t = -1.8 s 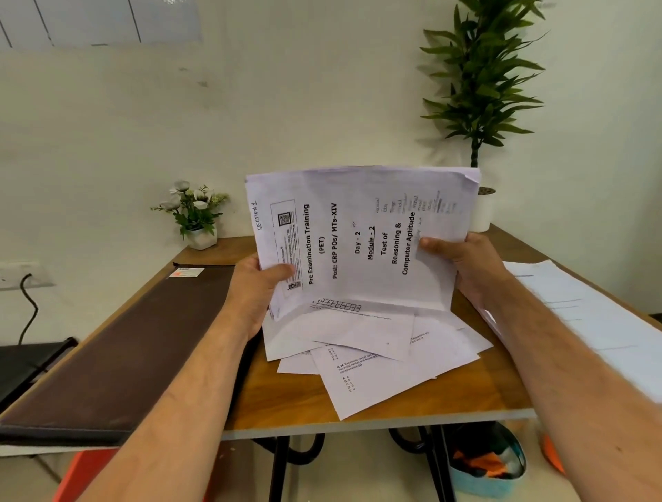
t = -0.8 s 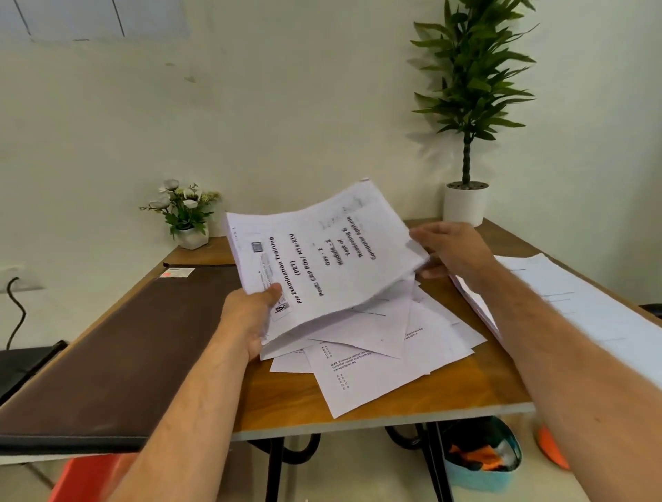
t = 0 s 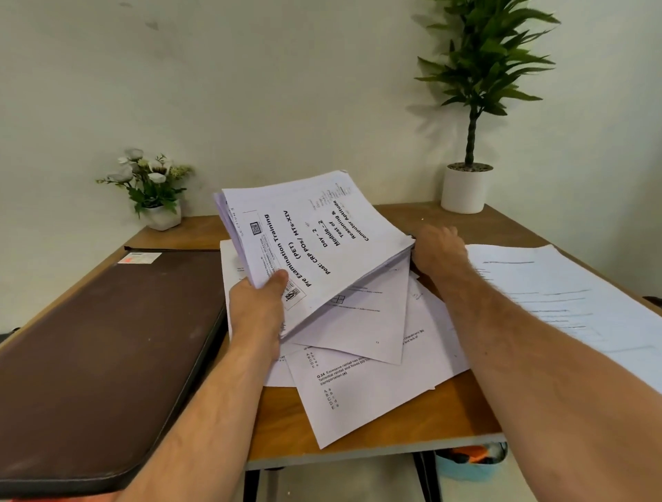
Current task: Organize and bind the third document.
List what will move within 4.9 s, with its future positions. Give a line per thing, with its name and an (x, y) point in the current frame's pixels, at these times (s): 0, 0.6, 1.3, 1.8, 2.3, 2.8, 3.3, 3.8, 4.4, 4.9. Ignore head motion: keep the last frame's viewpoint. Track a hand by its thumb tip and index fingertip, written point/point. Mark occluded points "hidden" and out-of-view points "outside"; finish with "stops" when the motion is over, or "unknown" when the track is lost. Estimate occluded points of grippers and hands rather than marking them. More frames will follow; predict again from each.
Pre Examination Training booklet: (312, 246) (292, 229) (270, 198) (281, 201) (287, 194) (279, 203) (299, 217) (381, 208) (438, 227) (528, 316)
small blue stapler: hidden (402, 207) (292, 310) (286, 317) (286, 309) (369, 259) (394, 267) hidden hidden (410, 271)
left hand: (285, 270)/(281, 263) (273, 267)/(268, 262) (253, 257)/(246, 253) (260, 261)/(253, 252) (264, 259)/(257, 251) (262, 259)/(252, 251) (281, 263)/(274, 251) (317, 203)/(303, 200) (385, 222)/(396, 224) (493, 305)/(503, 304)
right hand: (423, 248)/(423, 242) (407, 219)/(404, 223) (286, 287)/(291, 317) (274, 291)/(278, 323) (285, 300)/(288, 320) (372, 269)/(377, 275) (416, 248)/(413, 246) (406, 111)/(398, 74) (524, 184)/(538, 190) (610, 275)/(629, 286)

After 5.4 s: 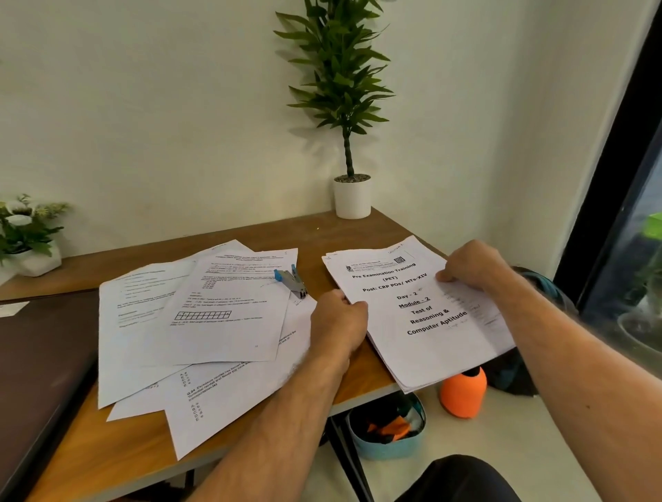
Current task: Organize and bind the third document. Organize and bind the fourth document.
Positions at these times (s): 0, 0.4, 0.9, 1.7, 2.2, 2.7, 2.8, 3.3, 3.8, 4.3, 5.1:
Pre Examination Training booklet: (416, 307) (415, 304) (437, 306) stops
bunch of loose printed sheets: (219, 311) (219, 311) (219, 311) (207, 326) (189, 339) (196, 335) (194, 334) (203, 323) (209, 331) (197, 320) (195, 311)
left hand: (361, 297)/(358, 286) (340, 289)/(331, 276) (262, 310)/(228, 286) (209, 310)/(159, 291) (203, 285)/(207, 296) (186, 311)/(107, 299) (182, 312)/(92, 298) (210, 308)/(217, 308) (201, 284)/(171, 280) (196, 267)/(184, 285) (178, 264)/(181, 276)
right hand: (438, 274)/(452, 275) (438, 280)/(457, 277) (348, 260)/(346, 263) (265, 273)/(266, 260) (254, 273)/(240, 278) (244, 296)/(244, 308) (246, 297)/(238, 305) (250, 281)/(249, 227) (247, 313)/(238, 314) (247, 292)/(234, 264) (250, 295)/(234, 290)

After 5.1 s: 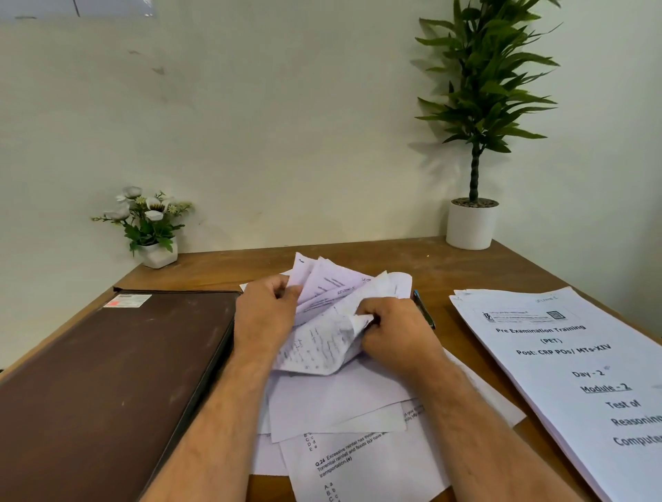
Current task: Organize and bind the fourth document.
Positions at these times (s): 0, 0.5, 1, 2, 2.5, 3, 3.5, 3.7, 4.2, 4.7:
bunch of loose printed sheets: (333, 352) (333, 359) (346, 364) (335, 359) (333, 350) (330, 360) (343, 357) (342, 354) (344, 354) (341, 258)
left hand: (296, 281)/(298, 296) (323, 320)/(274, 254) (348, 306)/(315, 342) (291, 286)/(246, 255) (260, 254)/(264, 256) (197, 236)/(198, 227) (339, 271)/(343, 261) (350, 283)/(352, 272) (356, 288)/(360, 269) (223, 262)/(228, 243)
right hand: (371, 331)/(352, 321) (371, 343)/(358, 344) (371, 327)/(353, 266) (363, 330)/(352, 313) (367, 292)/(359, 283) (366, 303)/(358, 295) (363, 281)/(366, 277) (363, 281)/(369, 277) (365, 279)/(369, 257) (427, 144)/(417, 143)

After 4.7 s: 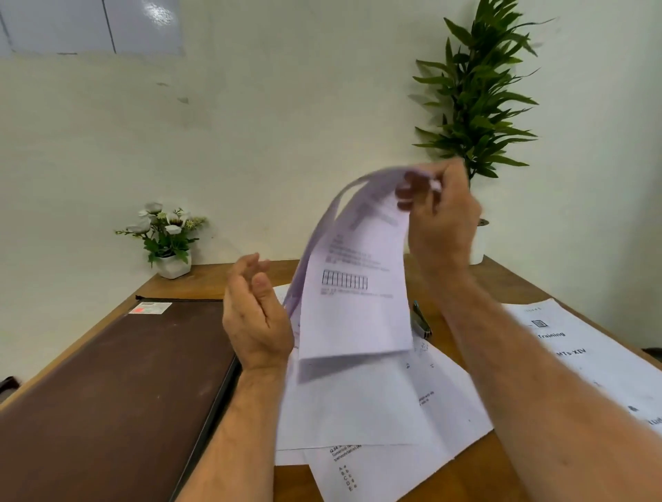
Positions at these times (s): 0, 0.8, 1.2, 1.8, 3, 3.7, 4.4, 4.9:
bunch of loose printed sheets: (352, 269) (398, 339) (361, 402) (356, 385) (345, 383) (355, 389) (344, 389) (360, 390)
left hand: (252, 271)/(254, 256) (296, 312)/(285, 296) (306, 309)/(312, 323) (257, 285)/(242, 276) (271, 291)/(272, 289) (333, 302)/(341, 317) (275, 295)/(271, 286) (348, 325)/(327, 343)
right hand: (424, 177)/(416, 176) (380, 202)/(373, 204) (347, 304)/(340, 277) (352, 323)/(346, 318) (347, 344)/(350, 340) (352, 335)/(351, 323) (357, 346)/(357, 339) (351, 331)/(349, 286)

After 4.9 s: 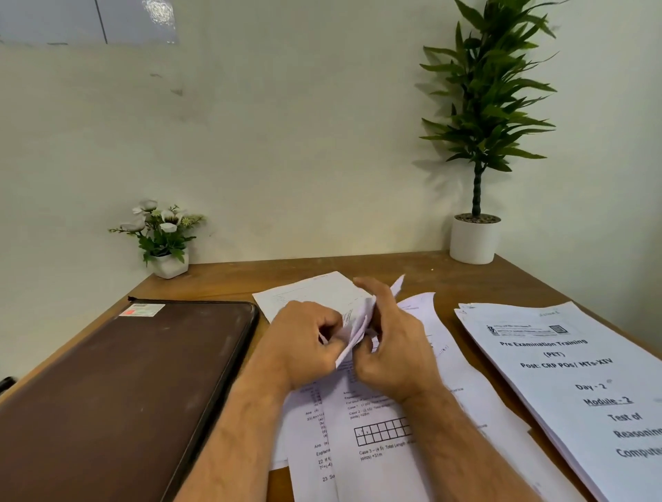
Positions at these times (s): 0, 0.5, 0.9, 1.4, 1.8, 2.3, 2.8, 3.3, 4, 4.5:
bunch of loose printed sheets: (362, 404) (353, 400) (354, 402) (351, 396) (350, 392) (350, 387) (335, 332) (352, 354) (351, 427) (355, 429)
left hand: (349, 331)/(326, 352) (316, 328)/(292, 333) (313, 329)/(292, 316) (294, 299)/(265, 293) (271, 280)/(272, 285) (263, 258)/(259, 267) (230, 96)/(238, 115) (255, 188)/(261, 187) (305, 321)/(329, 320) (327, 337)/(345, 345)
right hand: (352, 338)/(350, 289) (357, 342)/(359, 341) (356, 344)/(357, 341) (354, 342)/(352, 341) (351, 340)/(346, 332) (353, 317)/(359, 275) (401, 223)/(383, 212) (389, 210)/(365, 196) (367, 342)/(350, 307) (370, 355)/(354, 328)

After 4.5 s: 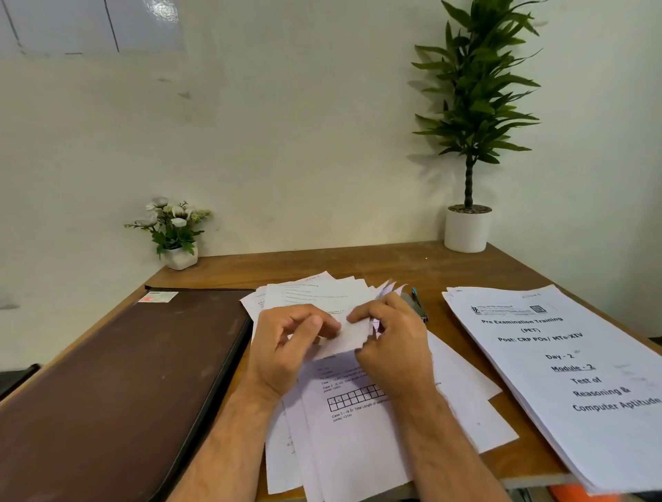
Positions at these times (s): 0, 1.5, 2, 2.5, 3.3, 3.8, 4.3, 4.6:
left hand: (321, 312)/(338, 320) (302, 329)/(313, 332) (266, 286)/(275, 290) (279, 322)/(272, 304) (275, 307)/(254, 285) (322, 298)/(320, 293) (288, 306)/(277, 294) (302, 311)/(270, 293)
right hand: (362, 330)/(347, 307) (358, 318)/(363, 314) (360, 318)/(373, 289) (355, 323)/(363, 311) (345, 325)/(349, 309) (355, 322)/(370, 266) (356, 322)/(357, 307) (355, 320)/(358, 306)

